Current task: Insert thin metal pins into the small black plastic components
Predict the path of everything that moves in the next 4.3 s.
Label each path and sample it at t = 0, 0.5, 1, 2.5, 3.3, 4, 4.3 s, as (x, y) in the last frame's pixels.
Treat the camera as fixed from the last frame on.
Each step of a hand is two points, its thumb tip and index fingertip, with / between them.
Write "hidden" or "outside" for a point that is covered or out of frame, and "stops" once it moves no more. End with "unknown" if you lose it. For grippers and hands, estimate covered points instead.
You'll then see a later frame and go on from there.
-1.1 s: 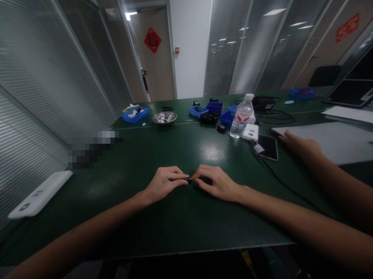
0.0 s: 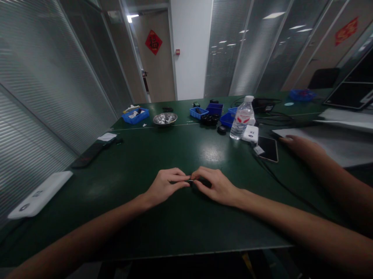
small black plastic component: (191, 184) hidden hidden (188, 187) (179, 180) hidden hidden
thin metal pin: (191, 181) hidden hidden (196, 172) stops
left hand: (188, 186)/(193, 182) (190, 189)/(195, 188) (189, 184)/(194, 185) (164, 174)/(167, 183) (178, 182)/(184, 178) (104, 161)/(104, 158) (103, 161)/(104, 158)
right hand: (197, 185)/(193, 182) (197, 188)/(193, 187) (196, 184)/(193, 183) (202, 175)/(199, 174) stops

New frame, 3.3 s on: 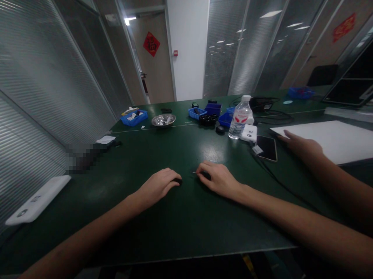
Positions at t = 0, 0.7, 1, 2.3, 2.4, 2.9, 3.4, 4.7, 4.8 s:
left hand: (177, 183)/(183, 179) (103, 164)/(103, 161) (102, 163)/(104, 161) (103, 160)/(99, 162) (103, 161)/(100, 162) (101, 163)/(100, 161) (101, 162)/(99, 161) (99, 162)/(98, 165) (100, 162)/(99, 165)

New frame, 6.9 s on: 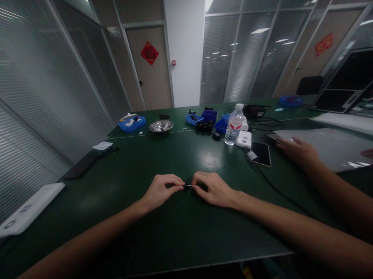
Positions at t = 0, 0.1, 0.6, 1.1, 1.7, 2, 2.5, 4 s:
small black plastic component: (185, 188) (185, 187) (186, 189) (185, 187) (184, 186) (184, 186) (179, 181) hidden
left hand: (183, 188)/(187, 187) (183, 189)/(187, 188) (185, 192)/(188, 186) (183, 186)/(188, 184) (179, 179)/(182, 176) (178, 178)/(183, 175) (179, 185)/(183, 181) unknown

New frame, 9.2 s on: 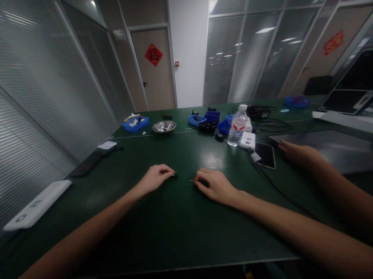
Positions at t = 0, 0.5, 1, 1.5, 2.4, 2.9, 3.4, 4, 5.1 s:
small black plastic component: hidden (182, 184) (187, 186) (188, 187) (186, 186) (156, 170) hidden hidden hidden
tiny green part: (174, 174) (187, 183) hidden hidden hidden hidden hidden hidden hidden
left hand: (173, 174)/(175, 175) (186, 186)/(189, 183) (188, 188)/(193, 186) (187, 184)/(193, 183) (186, 190)/(189, 186) (152, 172)/(158, 167) (103, 167)/(106, 165) (101, 166)/(101, 165) (100, 168)/(100, 167)

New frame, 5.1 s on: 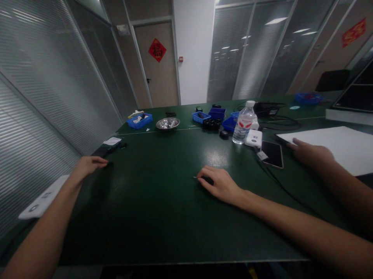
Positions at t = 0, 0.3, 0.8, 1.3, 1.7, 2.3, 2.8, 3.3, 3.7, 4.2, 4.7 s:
left hand: (106, 164)/(106, 162) (106, 163)/(105, 162) (107, 163)/(109, 163) (107, 163)/(107, 163) (109, 162)/(107, 161) (112, 163)/(111, 161) (113, 164)/(112, 162) (114, 164)/(110, 163) (114, 164)/(112, 162) (142, 168)/(144, 165) (189, 185)/(192, 182)

